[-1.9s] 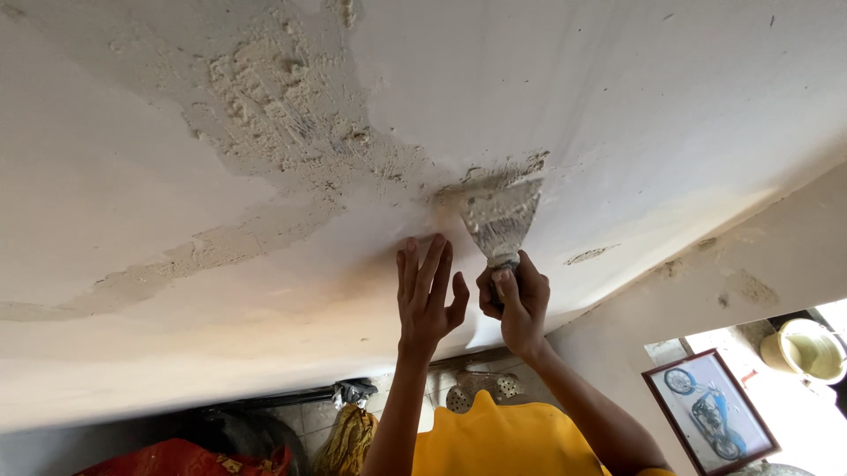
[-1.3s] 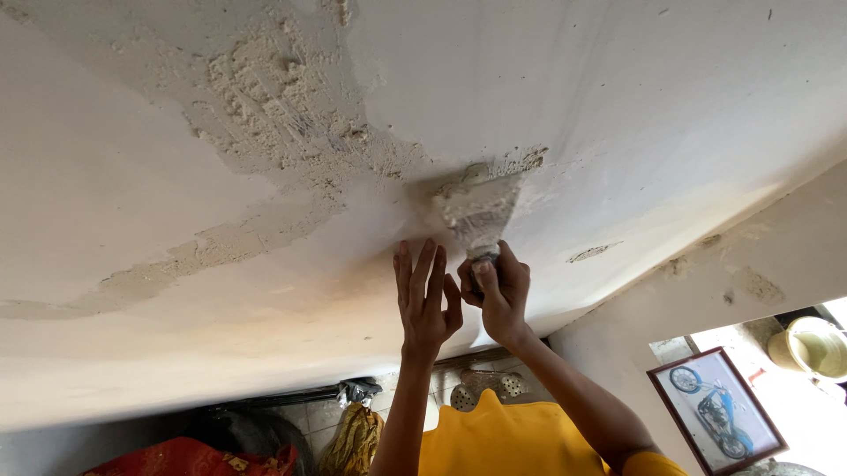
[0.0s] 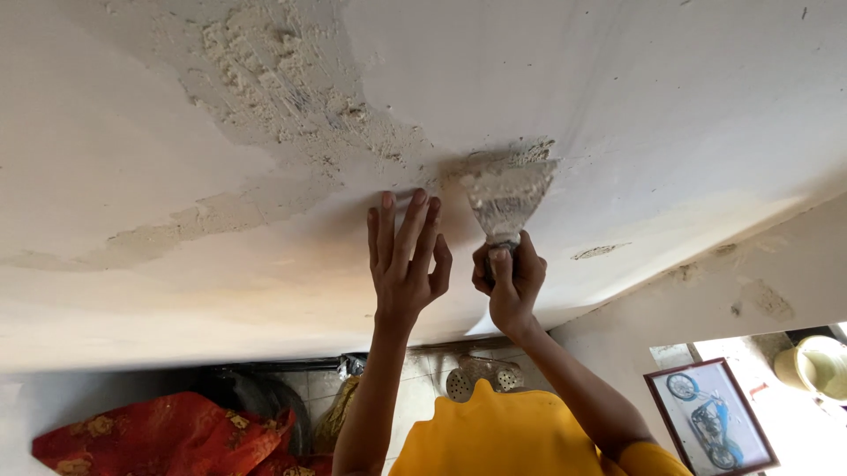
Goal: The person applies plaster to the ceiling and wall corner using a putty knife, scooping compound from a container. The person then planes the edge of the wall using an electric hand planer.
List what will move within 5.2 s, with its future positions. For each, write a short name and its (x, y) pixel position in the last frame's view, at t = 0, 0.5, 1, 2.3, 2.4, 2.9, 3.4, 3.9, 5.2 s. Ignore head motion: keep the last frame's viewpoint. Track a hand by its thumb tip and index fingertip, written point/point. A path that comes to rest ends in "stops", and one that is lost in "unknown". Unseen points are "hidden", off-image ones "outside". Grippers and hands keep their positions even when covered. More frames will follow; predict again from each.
plaster-covered putty knife: (504, 212) (489, 193) (485, 191) (492, 197) (495, 202) (674, 259) outside outside outside
left hand: (433, 234)/(434, 203) (437, 236)/(433, 205) (433, 236)/(433, 208) (432, 242)/(431, 215) (433, 243)/(431, 215) (571, 270)/(596, 243) (798, 442)/outside outside outside
right hand: (502, 245)/(491, 250) (492, 234)/(486, 245) (486, 231)/(485, 246) (489, 244)/(482, 259) (491, 242)/(484, 257) (661, 295)/(636, 284) outside outside outside

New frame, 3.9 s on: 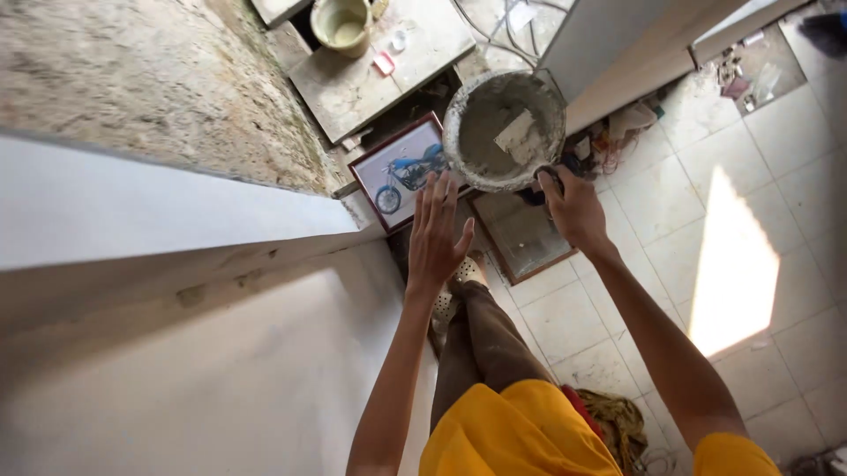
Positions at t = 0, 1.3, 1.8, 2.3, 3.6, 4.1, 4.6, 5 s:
plaster-covered putty knife: (527, 145) (481, 152) (500, 154) (505, 160) outside outside outside outside
left hand: (472, 218)/(451, 177) (502, 187)/(457, 138) (501, 188)/(457, 139) (503, 190)/(458, 142) outside outside outside outside
right hand: (543, 176)/(546, 184) (493, 162)/(504, 161) (513, 162)/(526, 159) (522, 160)/(532, 156) outside outside outside outside

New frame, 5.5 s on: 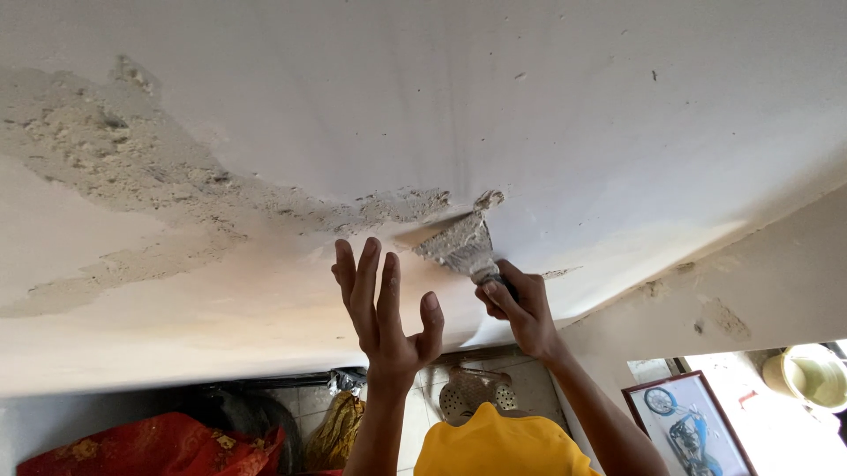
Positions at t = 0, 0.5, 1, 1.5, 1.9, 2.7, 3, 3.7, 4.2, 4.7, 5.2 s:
plaster-covered putty knife: (470, 255) (479, 237) (477, 233) (472, 236) (476, 229) (487, 215) (489, 242) (476, 231) (473, 247) (493, 243) (479, 242)
left hand: (425, 290)/(391, 256) (408, 303)/(369, 270) (414, 308)/(373, 273) (426, 311)/(390, 274) (429, 306)/(394, 268) (430, 311)/(392, 275) (437, 304)/(397, 266) (451, 308)/(394, 255) (447, 317)/(388, 261) (446, 316)/(381, 263) (442, 318)/(380, 263)
right hand: (488, 280)/(485, 291) (491, 271)/(486, 280) (486, 267)/(484, 279) (483, 266)/(480, 279) (485, 262)/(483, 275) (499, 259)/(498, 276) (496, 276)/(491, 289) (481, 261)/(480, 277) (475, 278)/(470, 290) (497, 281)/(487, 291) (482, 277)/(478, 285)

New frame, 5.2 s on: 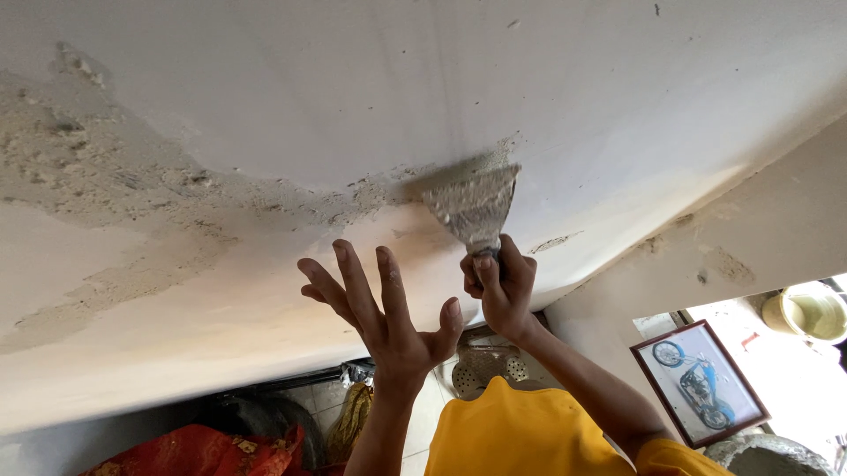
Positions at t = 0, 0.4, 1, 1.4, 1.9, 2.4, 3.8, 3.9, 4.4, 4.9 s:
plaster-covered putty knife: (478, 218) (464, 230) (561, 202) (529, 207) (513, 234) (445, 206) (468, 217) (459, 208) (463, 249) (451, 212)
left hand: (451, 299)/(381, 250) (431, 302)/(359, 256) (448, 291)/(381, 240) (470, 295)/(413, 239) (464, 299)/(403, 250) (412, 363)/(334, 323) (428, 357)/(367, 309) (433, 356)/(373, 306) (429, 335)/(375, 290) (409, 329)/(349, 282)
right hand: (485, 253)/(481, 262) (470, 262)/(460, 264) (543, 244)/(524, 237) (533, 237)/(517, 243) (524, 257)/(492, 229) (447, 254)/(447, 252) (462, 261)/(458, 274) (457, 250)/(457, 267) (474, 281)/(446, 272) (445, 258)/(451, 260)

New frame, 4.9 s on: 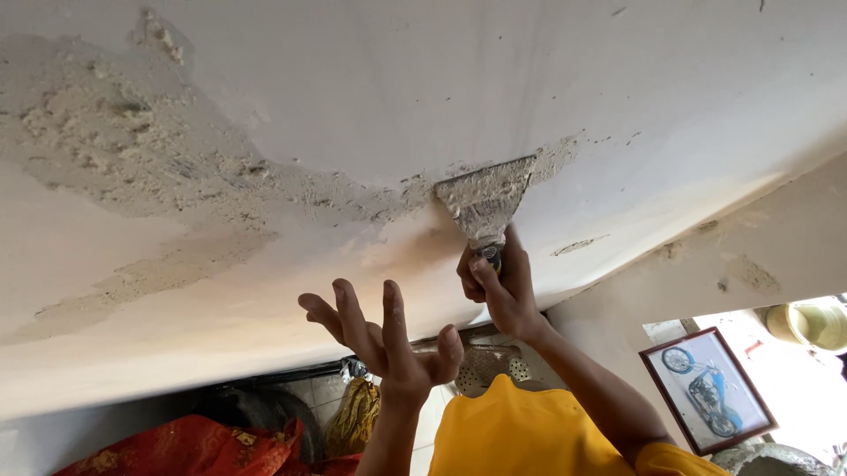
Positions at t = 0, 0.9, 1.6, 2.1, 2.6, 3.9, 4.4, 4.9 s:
plaster-covered putty knife: (484, 210) (497, 234) (563, 254) (824, 389) outside outside outside outside
left hand: (445, 331)/(386, 281) (469, 331)/(421, 275) (553, 333)/(505, 278) (765, 378)/(804, 320) outside outside/(802, 465) outside/(802, 467) outside/(800, 466)
right hand: (476, 258)/(481, 259) (488, 273)/(485, 293) (558, 295)/(552, 306) (800, 411)/(789, 388) outside outside outside outside

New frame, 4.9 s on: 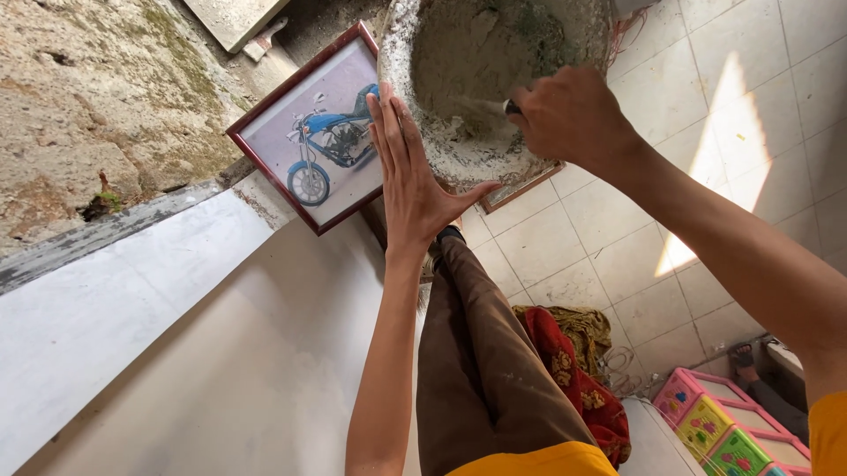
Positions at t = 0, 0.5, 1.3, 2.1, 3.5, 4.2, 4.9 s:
plaster-covered putty knife: (488, 110) (486, 123) (488, 331) outside outside outside outside
left hand: (503, 188)/(396, 101) (503, 188)/(398, 101) (413, 423)/(317, 385) unknown
right hand: (513, 113)/(541, 107) (520, 125)/(538, 117) (530, 390)/(517, 383) outside outside outside outside

